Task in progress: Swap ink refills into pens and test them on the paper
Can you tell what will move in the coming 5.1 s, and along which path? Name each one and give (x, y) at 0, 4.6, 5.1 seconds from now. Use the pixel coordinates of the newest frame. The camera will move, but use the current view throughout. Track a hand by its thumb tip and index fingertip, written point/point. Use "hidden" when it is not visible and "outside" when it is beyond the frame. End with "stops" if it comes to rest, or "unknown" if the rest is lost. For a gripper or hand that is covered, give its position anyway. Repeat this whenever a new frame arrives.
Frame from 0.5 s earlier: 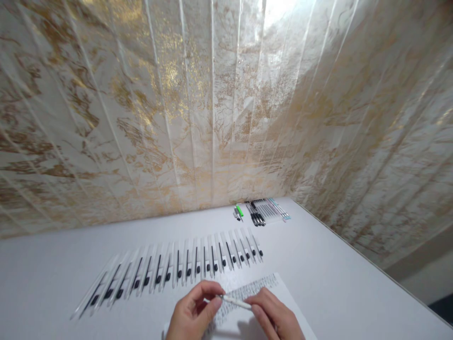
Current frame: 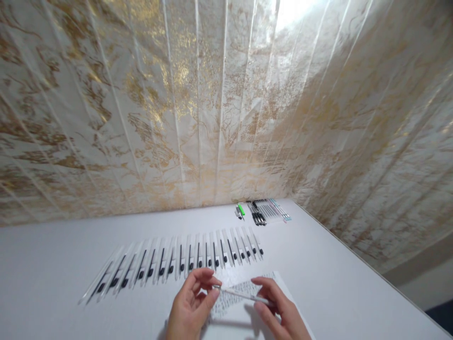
slim white pen: (246, 296) (275, 299) hidden
small metal pen tip: (216, 287) (240, 283) hidden
left hand: (221, 286)/(212, 276) (215, 267)/(223, 250) (239, 211)/(236, 206)
right hand: (259, 297)/(251, 293) (248, 287)/(239, 288) unknown

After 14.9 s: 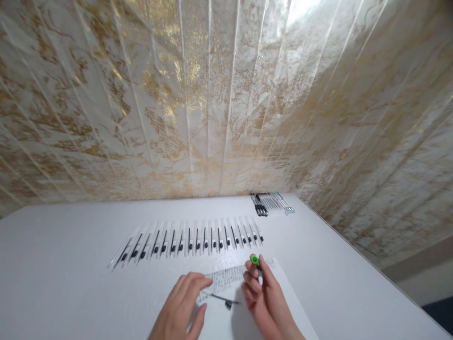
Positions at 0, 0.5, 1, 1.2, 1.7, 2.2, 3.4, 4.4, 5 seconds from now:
green pen barrel: (255, 261) (252, 263) (230, 269) (229, 271) (251, 255) (236, 260) (243, 256) (235, 262) (229, 272)
gray pen grip section: (260, 273) (252, 279) (245, 285) (243, 287) (261, 275) hidden (240, 295) (187, 248) (206, 270)
thin black ink refill: (225, 299) (225, 299) (225, 299) (225, 299) (229, 301) hidden (249, 234) (217, 253) hidden
small black pen clicker piece: (229, 305) (229, 302) (217, 268) (218, 271) hidden hidden hidden hidden hidden
right hand: (257, 256)/(254, 264) (258, 257)/(257, 269) (242, 264)/(235, 266) (240, 266)/(233, 268) (258, 254)/(252, 261) (237, 272)/(233, 271) (242, 270)/(236, 264) (239, 267)/(235, 266) (237, 275)/(231, 274)

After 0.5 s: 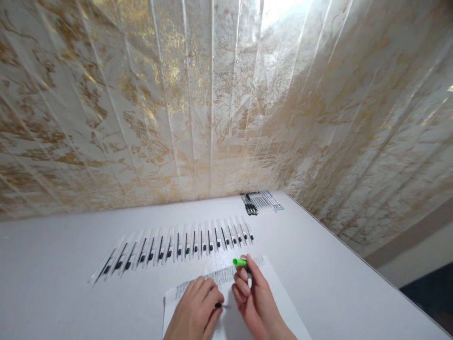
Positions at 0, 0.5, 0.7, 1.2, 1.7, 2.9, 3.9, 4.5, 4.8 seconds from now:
green pen barrel: (240, 263) (218, 272) (217, 273) (239, 255) (223, 261) (230, 257) (223, 264) (217, 274) (215, 278)
gray pen grip section: (240, 279) (233, 286) (231, 288) (249, 274) hidden (229, 297) (173, 254) (194, 275) (192, 278)
thin black ink refill: (224, 306) (224, 306) (224, 306) (216, 304) hidden (233, 234) (202, 257) hidden hidden
small black pen clicker piece: (218, 305) (203, 272) (204, 275) hidden hidden hidden hidden hidden hidden
left hand: (218, 302)/(223, 308) (201, 274)/(203, 271) (203, 277)/(206, 274) (207, 301)/(216, 300) unknown
right hand: (245, 256)/(245, 268) (230, 265)/(224, 268) (227, 267)/(222, 270) (245, 253)/(240, 261) (225, 273)/(221, 273) (228, 272)/(224, 266) (227, 268)/(224, 268) (225, 276)/(219, 277) (223, 277)/(218, 284)

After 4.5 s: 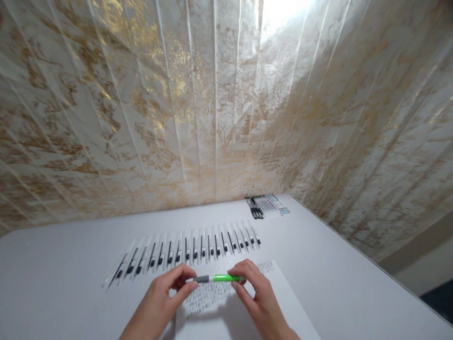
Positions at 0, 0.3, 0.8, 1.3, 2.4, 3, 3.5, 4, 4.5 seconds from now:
green pen barrel: (226, 279) (224, 282) (231, 282) (231, 276) (231, 284) (236, 277) (237, 278) (265, 277) (255, 277)
gray pen grip section: (203, 279) (202, 282) (210, 285) (208, 281) (212, 288) (214, 289) (215, 290) (244, 276) (236, 280)
left hand: (199, 281)/(197, 287) (198, 283)/(195, 287) (205, 287)/(202, 291) (204, 285)/(201, 287) (206, 291)/(205, 298) (207, 294)/(207, 299) (210, 296)/(208, 301) (215, 329)/(226, 296) (218, 334)/(226, 294)
right hand: (233, 280)/(228, 281) (232, 282)/(227, 289) (239, 271)/(243, 291) (237, 276)/(239, 282) (239, 270)/(244, 297) (230, 283)/(233, 259) (231, 280)/(234, 257) (239, 276)/(237, 276) (233, 278)/(238, 286)

